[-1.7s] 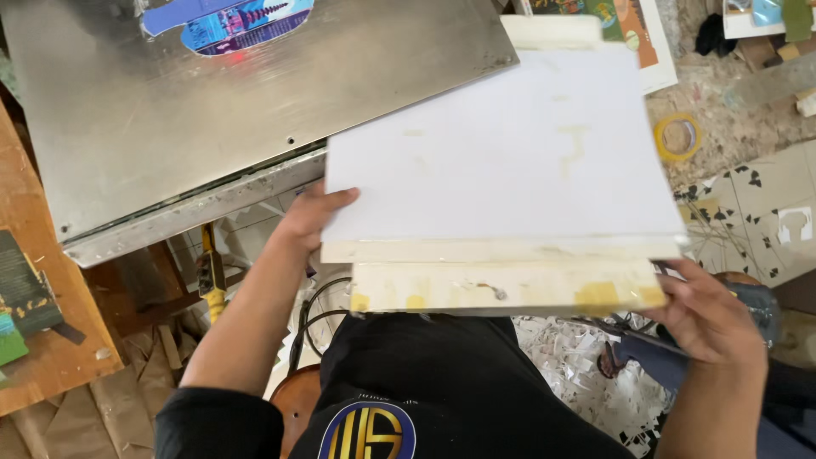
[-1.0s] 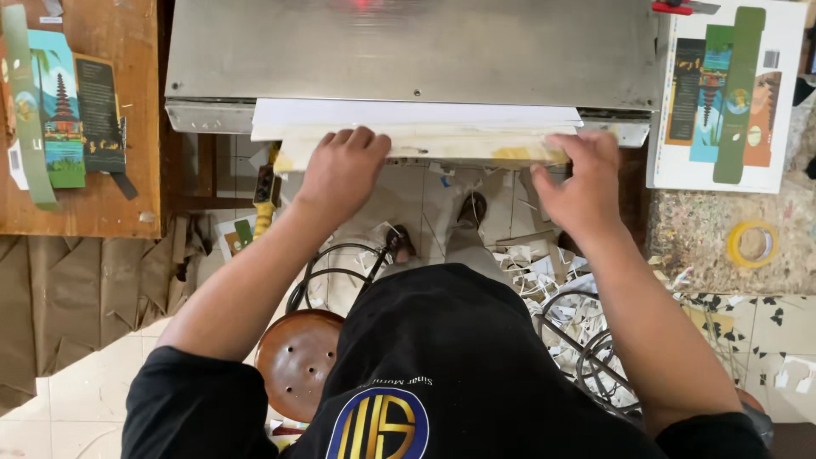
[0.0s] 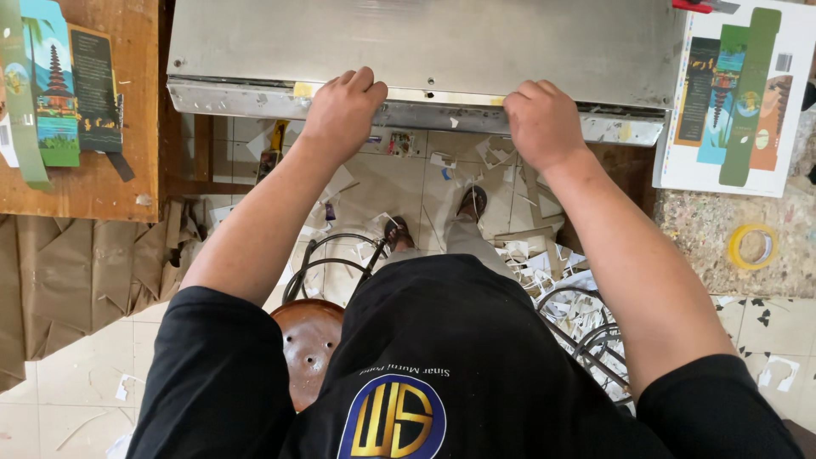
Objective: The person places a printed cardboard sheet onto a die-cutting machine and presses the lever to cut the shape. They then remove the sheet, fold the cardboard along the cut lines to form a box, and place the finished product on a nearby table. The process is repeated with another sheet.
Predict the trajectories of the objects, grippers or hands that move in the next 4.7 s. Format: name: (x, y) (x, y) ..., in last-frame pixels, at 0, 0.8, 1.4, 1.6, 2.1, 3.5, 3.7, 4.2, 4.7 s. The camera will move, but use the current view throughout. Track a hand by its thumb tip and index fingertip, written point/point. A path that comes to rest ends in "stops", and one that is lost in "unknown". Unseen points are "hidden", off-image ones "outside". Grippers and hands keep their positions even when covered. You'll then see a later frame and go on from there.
red utility knife: (697, 5) (697, 5) (767, 83) (785, 103) outside (810, 158) stops
printed cardboard box blank: (737, 99) (737, 99) (737, 99) (737, 99) (737, 99) (733, 119) (766, 74) outside outside
left hand: (351, 115)/(372, 109) (389, 134)/(387, 108) (510, 157)/(504, 112) (586, 128)/(589, 84) (675, 100)/(679, 71) (522, 132)/(535, 100) (500, 126)/(506, 94) (467, 106)/(467, 80) (392, 197)/(382, 190)
right hand: (523, 114)/(515, 129) (499, 153)/(501, 115) (691, 17)/outside (673, 15)/(656, 19) (793, 173)/(802, 175) (671, 175)/(675, 173) (739, 167)/(750, 162) (572, 29)/(567, 14) (535, 30)/outside

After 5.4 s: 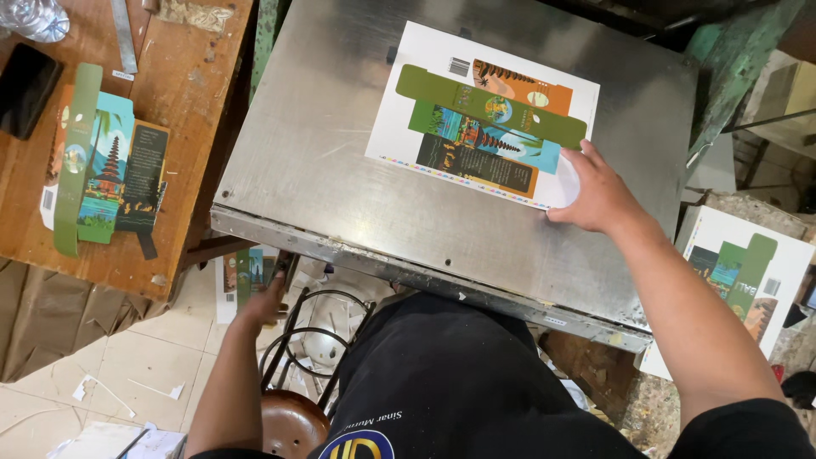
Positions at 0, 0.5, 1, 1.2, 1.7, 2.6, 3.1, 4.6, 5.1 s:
printed cardboard box blank: (485, 117) (488, 117) hidden hidden hidden (488, 124) (519, 181) (492, 259) (477, 222)
yellow-handled press lever: (273, 300) (301, 314) (304, 336) (327, 316) stops
left hand: (288, 275)/(285, 300) (311, 277)/(296, 284) (358, 282)/(332, 266) (377, 282)/(354, 257) (435, 236)/(424, 194) (383, 296)/(352, 266) (457, 219)/(435, 175) (519, 221)/(509, 203) (531, 191)/(525, 162)
right hand: (547, 225)/(566, 160) (549, 225)/(574, 151) (539, 180)/(569, 143) (479, 278)/(481, 245) (508, 305)/(520, 281) (579, 166)/(576, 170) (602, 244)/(602, 216) (590, 227)/(574, 203) unknown

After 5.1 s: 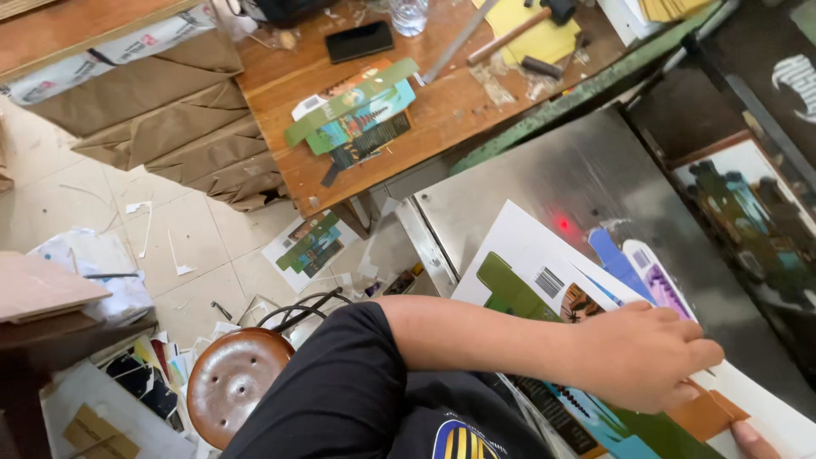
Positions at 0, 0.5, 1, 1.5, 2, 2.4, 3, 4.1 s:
printed cardboard box blank: (599, 376) (609, 380) (612, 392) (633, 427) (608, 399) (607, 389) (598, 381) (631, 394)
left hand: (694, 397)/(697, 372) (681, 377)/(684, 348) (660, 391)/(660, 366) (667, 432)/(653, 402) (646, 403)/(630, 378) (644, 351)/(620, 324) (644, 330)/(626, 313) (693, 350)/(667, 328)

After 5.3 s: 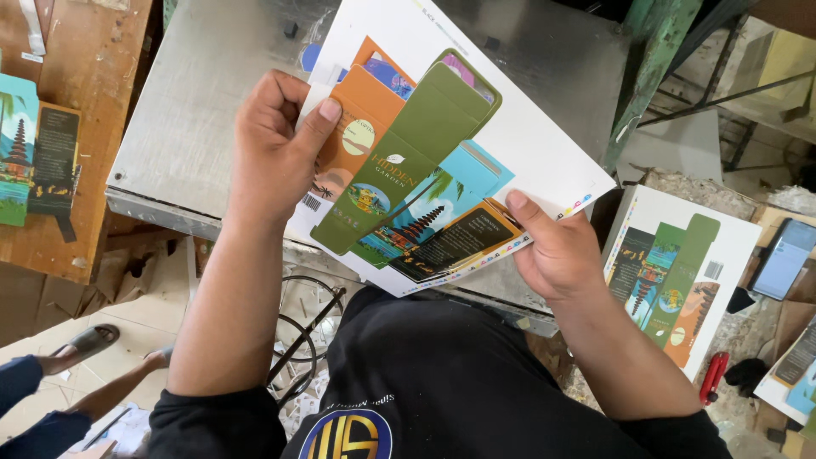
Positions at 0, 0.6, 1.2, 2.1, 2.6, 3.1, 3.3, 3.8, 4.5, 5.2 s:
printed cardboard box blank: (405, 166) (404, 161) (411, 157) (517, 121) (525, 128) (535, 128) (545, 140) (548, 125) (526, 104) (480, 165)
left hand: (335, 107)/(317, 117) (337, 107)/(319, 122) (347, 86)/(332, 100) (289, 188)/(305, 185) (311, 200)/(323, 169) (343, 213)/(329, 175) (358, 215)/(348, 180) (367, 199)/(361, 161) (370, 174)/(388, 143) (398, 182)/(405, 157)
right hand: (517, 203)/(523, 160) (532, 185)/(532, 173) (485, 232)/(484, 204) (564, 214)/(563, 175) (576, 215)/(559, 183) (582, 212)/(572, 167) (585, 216)/(576, 166) (586, 203)/(571, 166) (569, 179)/(555, 144) (502, 253)/(498, 262)

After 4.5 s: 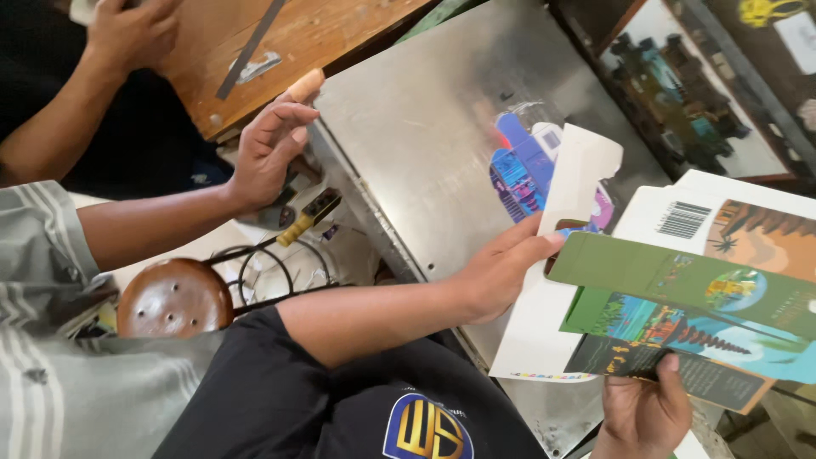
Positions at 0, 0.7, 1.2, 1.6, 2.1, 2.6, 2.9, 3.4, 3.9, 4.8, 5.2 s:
printed cardboard box blank: (708, 287) (589, 294) (574, 288) (675, 233) (639, 220) (575, 288) (582, 290) (596, 292) (586, 287) (640, 267) (646, 259)
small flat black piece: hidden hidden outside outside (639, 6) (377, 82) hidden hidden hidden hidden hidden
left hand: (561, 247)/(586, 236) (522, 258)/(536, 244) (496, 253)/(510, 239) (578, 0)/outside outside (360, 145)/(383, 136) (507, 260)/(520, 251) (546, 281)/(554, 268) (529, 288)/(536, 277) (515, 250)/(518, 215) (505, 237)/(512, 195)
right hand: (680, 362)/(680, 327) (554, 374)/(543, 378) outside outside (686, 14)/outside (553, 146)/(568, 105) (549, 358)/(548, 342) (581, 382)/(574, 396) (581, 364)/(573, 358) (610, 346)/(623, 337) (603, 335)/(623, 326)

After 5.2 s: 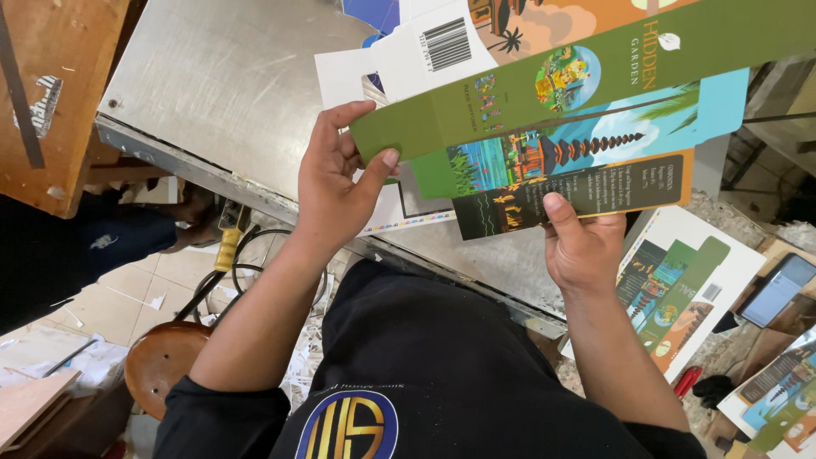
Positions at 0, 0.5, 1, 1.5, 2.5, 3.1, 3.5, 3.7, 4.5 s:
printed cardboard box blank: (561, 96) (529, 95) (458, 79) (200, 52) outside (19, 51) (77, 106) (105, 132) (215, 70)
printed cardboard box blank: hidden hidden hidden (337, 7) outside stops
left hand: (394, 162)/(370, 110) (384, 181)/(351, 128) (339, 198)/(297, 167) (90, 177)/(75, 187) outside outside (73, 150)/outside (49, 156)/(70, 69) (114, 133)/(95, 131)
right hand: (554, 199)/(570, 178) (540, 196)/(563, 168) (478, 184)/(498, 159) (345, 112)/(334, 100) outside (176, 46)/outside (216, 111)/(206, 75) (216, 128)/(210, 90) (132, 122)/(132, 120)

